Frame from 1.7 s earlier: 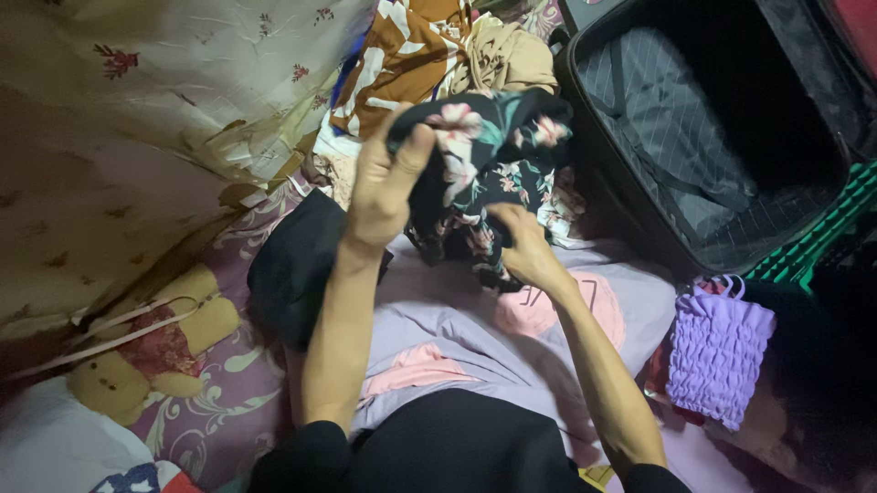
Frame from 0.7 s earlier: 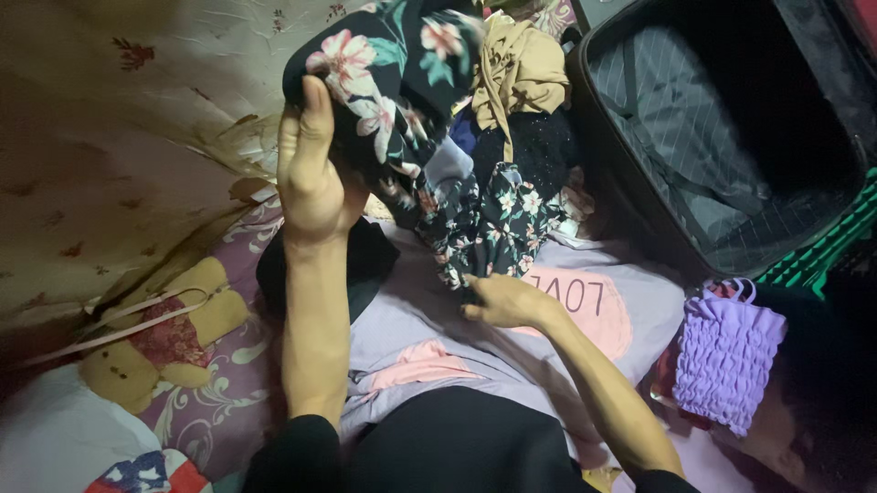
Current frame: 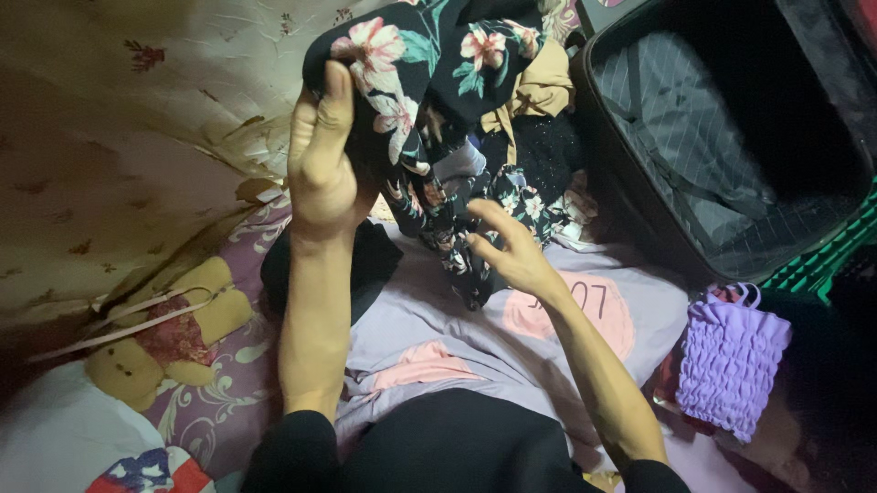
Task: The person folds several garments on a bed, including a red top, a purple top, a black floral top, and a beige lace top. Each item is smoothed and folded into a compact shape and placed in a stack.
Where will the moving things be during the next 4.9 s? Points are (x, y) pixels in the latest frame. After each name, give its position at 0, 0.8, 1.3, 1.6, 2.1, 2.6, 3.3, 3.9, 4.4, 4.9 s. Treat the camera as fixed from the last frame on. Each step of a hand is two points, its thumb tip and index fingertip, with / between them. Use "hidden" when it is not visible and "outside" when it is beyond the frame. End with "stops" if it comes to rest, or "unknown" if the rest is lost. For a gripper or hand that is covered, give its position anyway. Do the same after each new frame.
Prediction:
black floral top: (438, 157) (417, 155) (429, 203) (456, 199) (476, 198) (483, 199) (467, 196) (491, 168) (490, 194) (479, 193)
left hand: (336, 78)/(371, 57) (276, 72)/(314, 53) (286, 92)/(293, 92) (378, 147)/(364, 126) (446, 215)/(428, 214) (440, 162)/(446, 169) (417, 136)/(431, 120) (400, 84)/(399, 41) (453, 107)/(464, 81) (425, 101)/(418, 73)
right hand: (471, 240)/(467, 211) (521, 250)/(522, 237) (560, 204)/(545, 200) (560, 184)/(555, 195) (562, 202)/(579, 201) (516, 238)/(529, 230) (543, 198)/(554, 187) (666, 192)/(661, 199) (579, 210)/(588, 195) (519, 215)/(526, 215)

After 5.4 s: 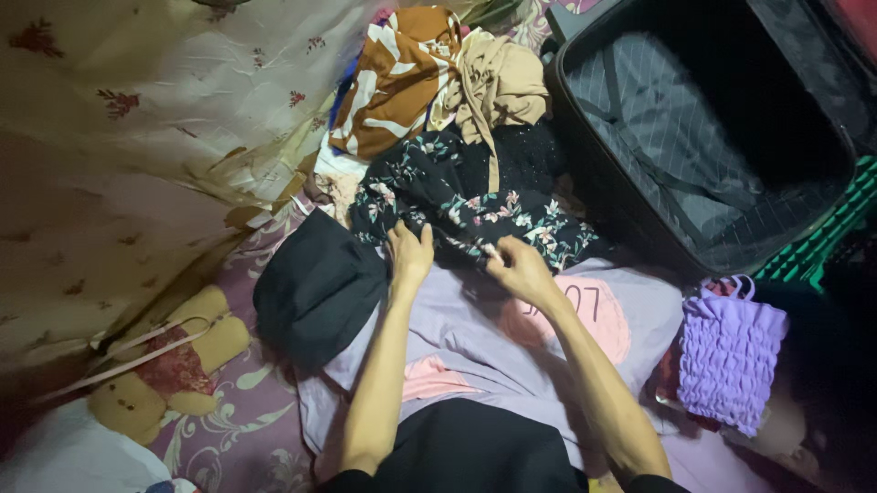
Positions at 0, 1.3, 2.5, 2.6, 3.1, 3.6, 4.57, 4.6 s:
black floral top: (463, 212) (463, 233) (474, 201) (479, 198) (495, 206) (479, 212) (533, 131) (535, 129)
left hand: (429, 225)/(405, 220) (423, 268)/(436, 265) (405, 129)/(419, 115) (396, 130)/(409, 120) (406, 145)/(400, 167) (389, 143)/(398, 145) (458, 31)/(443, 11) (455, 25)/(444, 7)
right hand: (493, 263)/(501, 260) (476, 264)/(475, 266) (579, 208)/(574, 208) (604, 196)/(598, 197) (616, 180)/(608, 171) (594, 218)/(589, 181) (740, 81)/(738, 63) (749, 79)/(749, 60)

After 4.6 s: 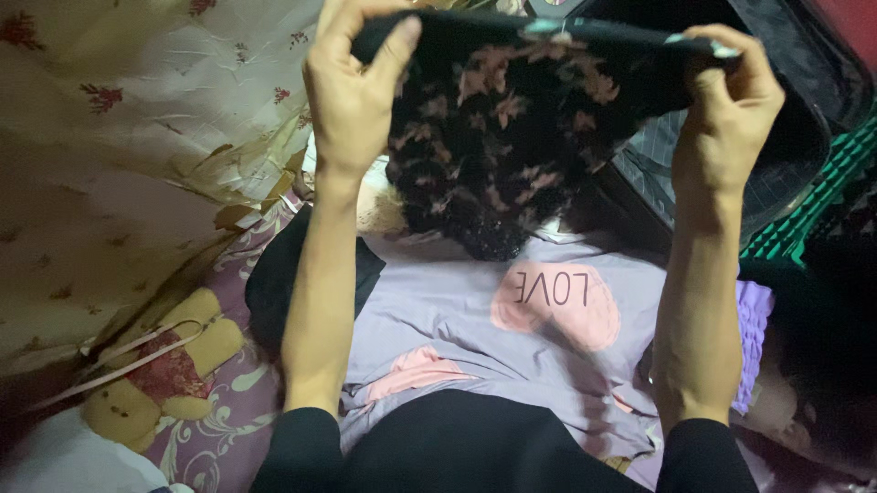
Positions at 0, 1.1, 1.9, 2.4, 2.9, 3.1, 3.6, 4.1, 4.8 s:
black floral top: (500, 120) (481, 267) (479, 241) (489, 233) (525, 234) (539, 241) (520, 238) (533, 154) (501, 276)
left hand: (413, 26)/(401, 9) (411, 332)/(418, 323) (424, 253)/(427, 247) (396, 231)/(409, 216) (507, 250)/(508, 177) (556, 248)/(567, 196) (554, 172)/(588, 144) unknown
right hand: (696, 60)/(694, 43) (568, 326)/(562, 323) (550, 249)/(550, 249) (605, 239)/(599, 235) (592, 232)/(582, 220) (572, 233)/(563, 214) (524, 267)/(521, 230) (653, 194)/(665, 156) (557, 336)/(550, 316)

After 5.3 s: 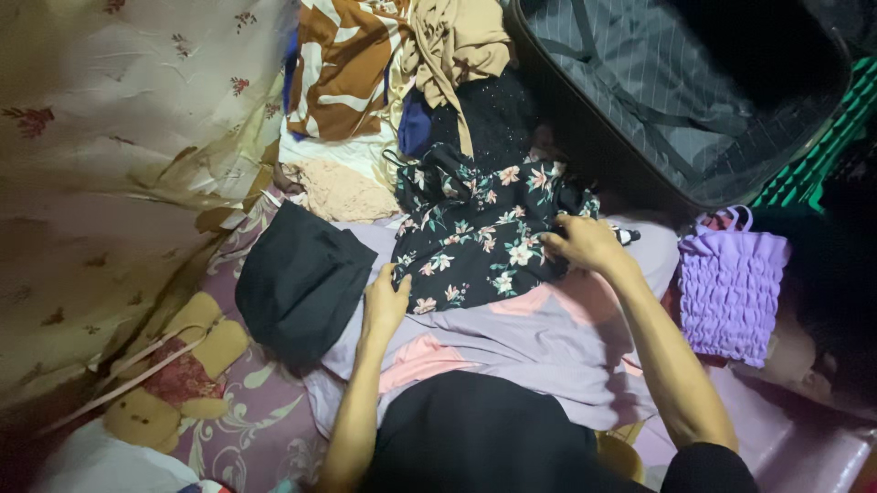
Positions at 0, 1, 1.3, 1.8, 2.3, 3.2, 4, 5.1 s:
black floral top: (491, 236) (496, 222) (507, 203) (497, 249) (486, 253) (486, 238) (481, 242) (485, 250)
left hand: (407, 275)/(396, 264) (440, 267)/(453, 244) (417, 233)/(440, 211) (420, 316)/(437, 295) (421, 241)/(423, 233) (401, 217)/(398, 212) (409, 228)/(410, 226) (396, 214)/(393, 211)
right hand: (548, 238)/(562, 235) (540, 257)/(561, 217) (590, 227)/(594, 187) (578, 296)/(582, 265) (510, 223)/(514, 194) (544, 176)/(540, 178) (471, 194)/(465, 191) (484, 236)/(478, 234)

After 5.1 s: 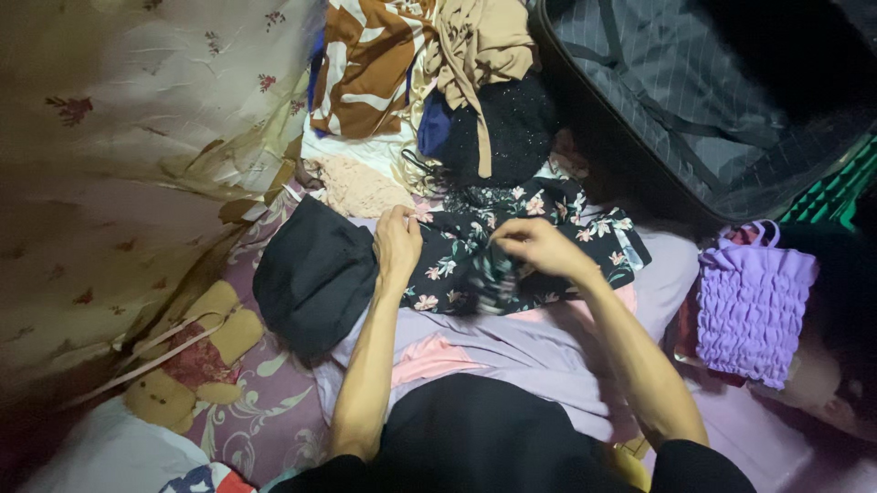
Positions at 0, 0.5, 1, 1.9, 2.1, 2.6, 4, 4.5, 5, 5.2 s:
black floral top: (500, 257) (498, 258) (497, 253) (506, 250) (500, 245) (498, 220) (496, 213) (508, 216) stops
left hand: (412, 217)/(410, 214) (403, 213)/(401, 208) (401, 219)/(404, 211) (432, 250)/(414, 233) (423, 241)/(410, 229) (416, 227)/(399, 212) (442, 222)/(436, 220) (490, 214)/(497, 206) (484, 234)/(479, 231) (493, 231)/(494, 224)
right hand: (500, 244)/(494, 241) (530, 204)/(530, 185) (574, 216)/(580, 205) (572, 238)/(577, 220) (576, 233)/(586, 218) (589, 206)/(600, 195) (467, 251)/(479, 214) (528, 223)/(516, 208) (581, 192)/(577, 183) (542, 195)/(550, 189)

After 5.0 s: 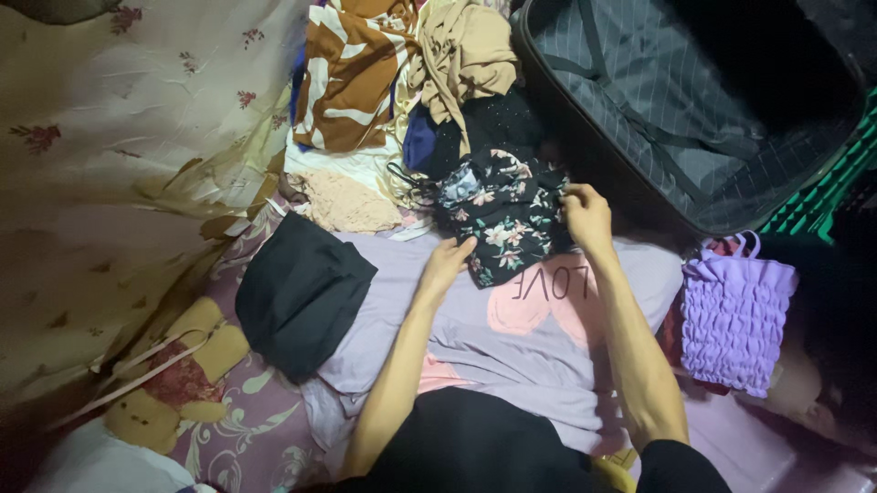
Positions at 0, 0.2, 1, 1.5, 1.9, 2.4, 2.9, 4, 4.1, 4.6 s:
black floral top: (503, 219) (497, 219) (492, 225) (499, 230) (498, 229) (498, 216) (524, 227) (510, 266) (509, 266) (472, 264)
left hand: (472, 242)/(467, 238) (480, 238)/(481, 231) (478, 246)/(476, 232) (481, 251)/(479, 232) (486, 256)/(489, 241) (493, 256)/(479, 237) (495, 254)/(488, 233) (481, 245)/(492, 235) (482, 250)/(490, 233) (430, 246)/(447, 233)
right hand: (565, 198)/(562, 189) (527, 202)/(535, 195) (482, 182)/(484, 168) (458, 194)/(461, 186) (484, 159)/(492, 163) (466, 259)/(501, 213) (542, 220)/(535, 226) (538, 203)/(526, 211) (544, 194)/(527, 203) (505, 252)/(490, 243)

